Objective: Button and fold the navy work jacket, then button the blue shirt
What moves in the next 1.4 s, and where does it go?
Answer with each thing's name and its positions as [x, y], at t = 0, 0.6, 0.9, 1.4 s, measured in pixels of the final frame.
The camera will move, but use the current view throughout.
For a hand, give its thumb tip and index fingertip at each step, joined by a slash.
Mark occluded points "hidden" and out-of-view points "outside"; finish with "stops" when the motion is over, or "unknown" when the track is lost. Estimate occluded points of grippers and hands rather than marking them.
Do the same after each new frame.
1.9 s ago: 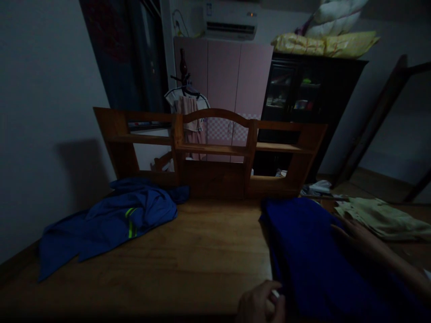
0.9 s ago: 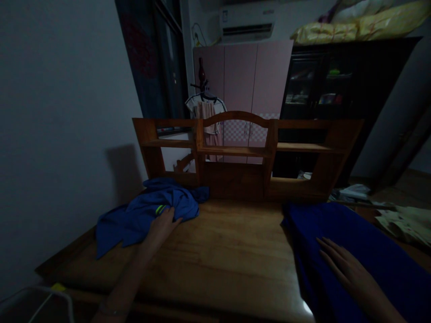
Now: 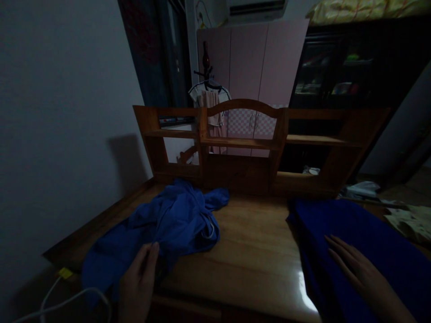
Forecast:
left hand: [158, 250]/[160, 250] [163, 274]/[163, 280] [200, 260]/[207, 254] [195, 253]/[198, 247]

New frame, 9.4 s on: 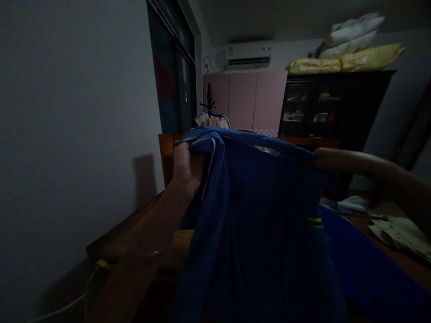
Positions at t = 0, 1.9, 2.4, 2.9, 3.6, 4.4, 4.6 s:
blue shirt with neon green stripes: [256, 235] [257, 241] [255, 244] [257, 250] [261, 245] stops
right hand: [298, 164]/[306, 169] [268, 199]/[272, 184] [267, 211]/[269, 197] [269, 213]/[268, 198] [270, 214]/[265, 209] [266, 215]/[262, 215] [265, 210]/[261, 210]

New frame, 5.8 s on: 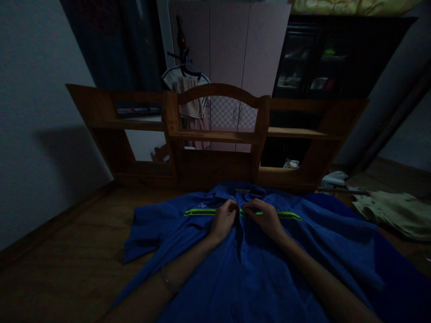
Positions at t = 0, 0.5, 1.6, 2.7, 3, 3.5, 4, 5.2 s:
left hand: [237, 209]/[241, 208] [241, 208]/[240, 210] [244, 214]/[239, 209] [243, 216]/[243, 210] [242, 216]/[243, 210] [241, 210]/[241, 209] stops

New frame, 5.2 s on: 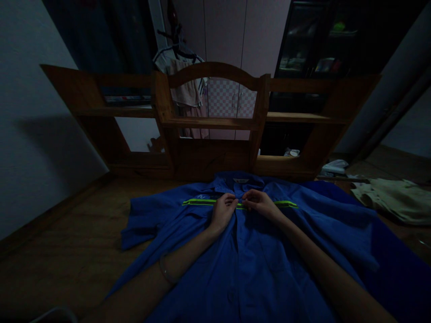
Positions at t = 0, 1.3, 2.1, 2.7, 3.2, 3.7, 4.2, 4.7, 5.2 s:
left hand: [239, 200]/[237, 199] [239, 201]/[238, 199] [239, 202]/[238, 201] [240, 203]/[238, 203] [240, 203]/[239, 203] [239, 201]/[239, 205] [239, 201]/[237, 204] [239, 204]/[238, 203] [198, 190]/[192, 182]
right hand: [242, 202]/[244, 200] [243, 200]/[244, 203] [244, 198]/[245, 203] [245, 198]/[246, 203] [244, 198]/[245, 203] [245, 198]/[246, 201] [242, 202]/[245, 201] [242, 203]/[244, 201] [281, 186]/[283, 177]

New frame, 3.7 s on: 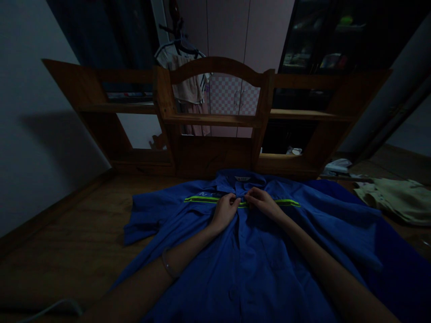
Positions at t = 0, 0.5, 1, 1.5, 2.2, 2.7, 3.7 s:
blue shirt with neon green stripes: [240, 258] [241, 258] [240, 258] [240, 252] [233, 249] [234, 249] [235, 238]
left hand: [240, 199]/[240, 202] [240, 199]/[239, 201] [240, 202]/[240, 201] [200, 187]/[194, 179] [180, 167]/[179, 165] unknown
right hand: [246, 196]/[247, 198] [244, 200]/[246, 198] [244, 201]/[246, 199] [283, 184]/[285, 175] [287, 177]/[287, 174] [293, 169]/[290, 169] [277, 176]/[274, 170]

